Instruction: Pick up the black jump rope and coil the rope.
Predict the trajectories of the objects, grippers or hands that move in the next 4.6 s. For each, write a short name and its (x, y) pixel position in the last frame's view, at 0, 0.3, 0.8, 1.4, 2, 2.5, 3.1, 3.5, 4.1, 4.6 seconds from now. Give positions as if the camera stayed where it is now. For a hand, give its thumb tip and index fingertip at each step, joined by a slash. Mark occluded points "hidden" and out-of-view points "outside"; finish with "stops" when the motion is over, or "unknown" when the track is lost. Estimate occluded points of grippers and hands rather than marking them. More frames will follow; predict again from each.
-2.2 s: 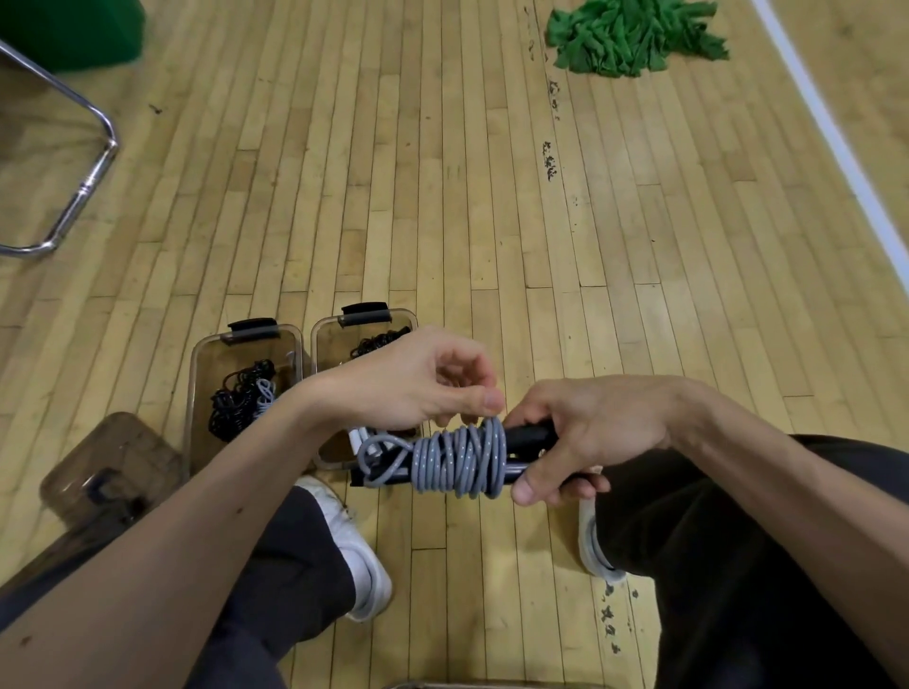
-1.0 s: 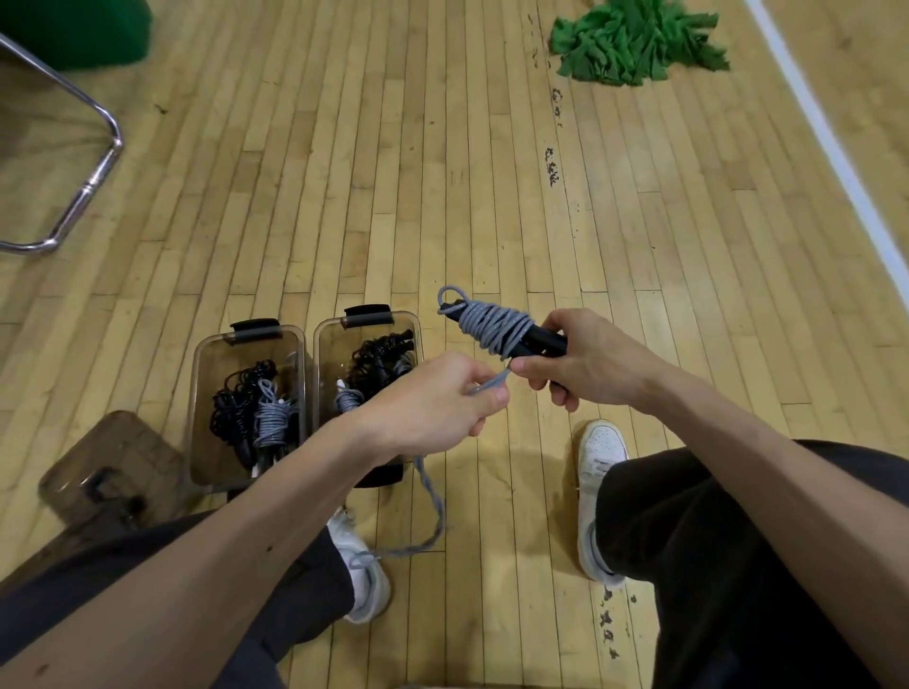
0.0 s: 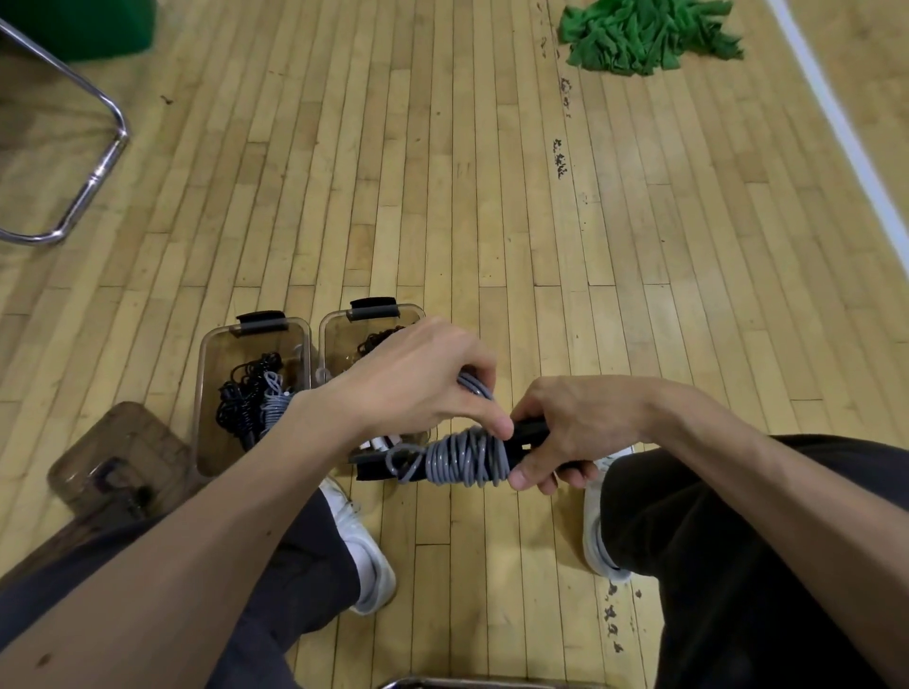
jump rope with black handles and gray cord: (466, 457) (448, 482) (454, 397) (462, 314) (487, 326) (463, 423) (458, 420) (463, 318) (504, 305) (472, 405)
left hand: (525, 430)/(485, 407) (525, 371)/(488, 381) (519, 333)/(492, 369) (488, 350)/(503, 372) (497, 382)/(482, 394) (513, 408)/(485, 382) (527, 384)/(506, 379) (482, 333)/(496, 347) (506, 356)/(511, 389) (507, 392)/(487, 379)
right hand: (503, 481)/(515, 473) (496, 509)/(498, 497) (506, 461)/(489, 443) (491, 357)/(506, 360) (500, 354)/(519, 358) (489, 438)/(510, 441) (513, 446)/(520, 458) (504, 382)/(517, 386) (507, 340)/(538, 356) (495, 433)/(517, 433)

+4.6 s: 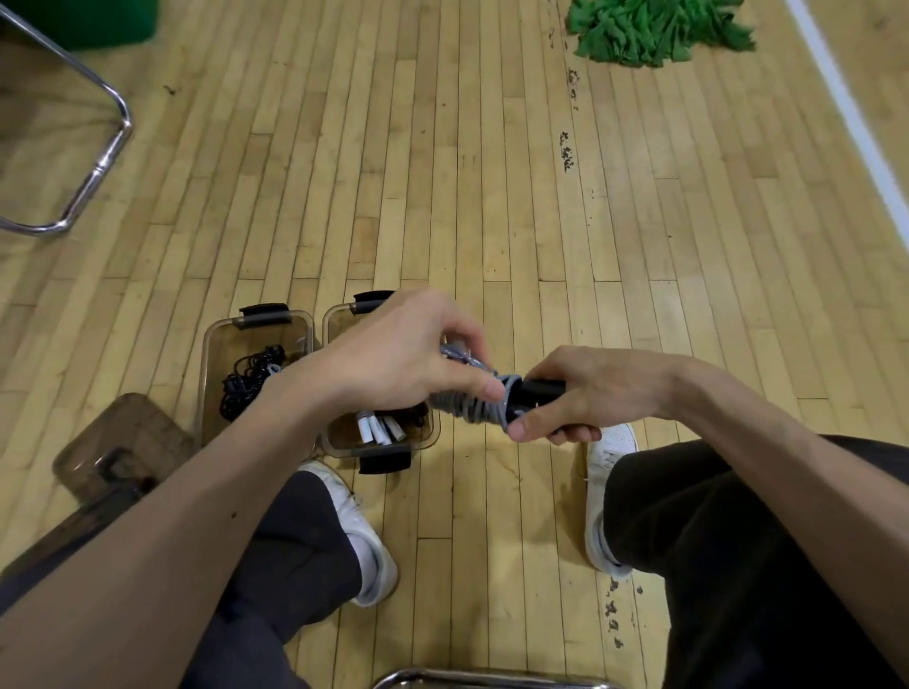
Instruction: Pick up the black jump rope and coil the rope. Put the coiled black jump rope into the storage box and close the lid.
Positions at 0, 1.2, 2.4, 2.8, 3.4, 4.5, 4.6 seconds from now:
jump rope with black handles and gray cord: (477, 401) (459, 326) (366, 368) (350, 377) stops
translucent brown lid with black handle: (75, 530) (75, 530) (75, 530) (75, 530) (85, 569) (247, 395) (252, 394)
left hand: (513, 387)/(493, 374) (441, 352)/(459, 330) (360, 365)/(352, 366) (153, 435)/(159, 443) (41, 615)/(26, 636) (208, 421)/(201, 450) (203, 373)/(195, 382)
right hand: (500, 429)/(522, 429) (478, 355)/(478, 367) (374, 395)/(365, 391) (219, 434)/(216, 439) (131, 580)/(158, 531) (278, 332)/(309, 330) (283, 331)/(313, 329)

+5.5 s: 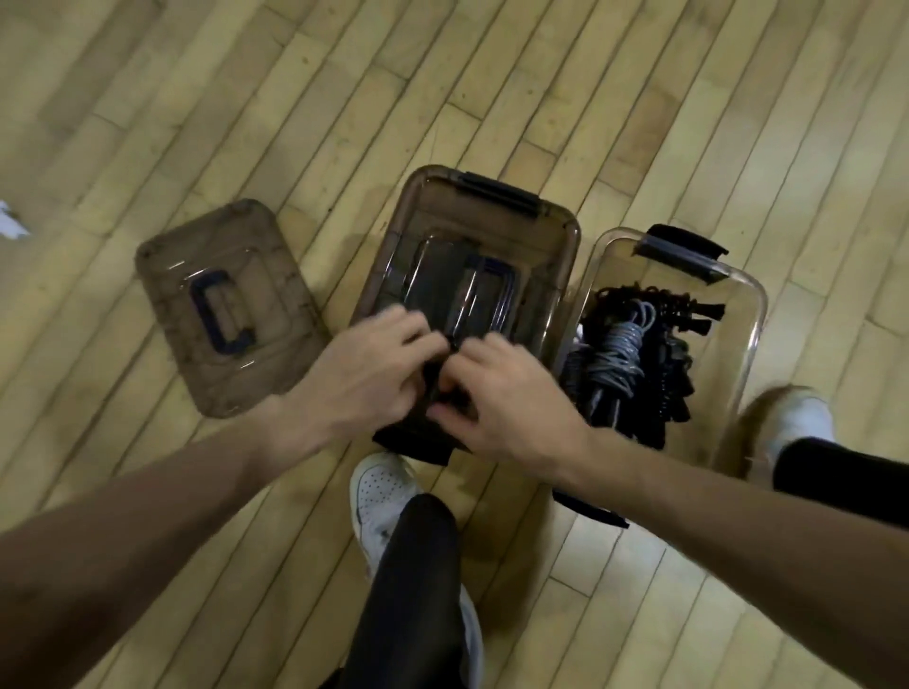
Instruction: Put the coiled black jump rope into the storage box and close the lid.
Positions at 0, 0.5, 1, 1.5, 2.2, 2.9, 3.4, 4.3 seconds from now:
translucent brown lid with black handle: (232, 307) (232, 307) (232, 307) (233, 303) (663, 383) (676, 370) stops
left hand: (419, 360)/(435, 341) (382, 430)/(402, 416) (216, 333)/(196, 302) (199, 336)/(170, 336) (602, 379)/(570, 356) (677, 275)/(668, 238) (653, 372)/(674, 357) (587, 482)/(594, 468)
right hand: (435, 400)/(449, 370) (429, 433)/(421, 406) (266, 356)/(268, 316) (269, 337)/(311, 305) (732, 437)/(741, 452) (693, 262)/(690, 243) (684, 391)/(688, 364) (614, 510)/(612, 465)

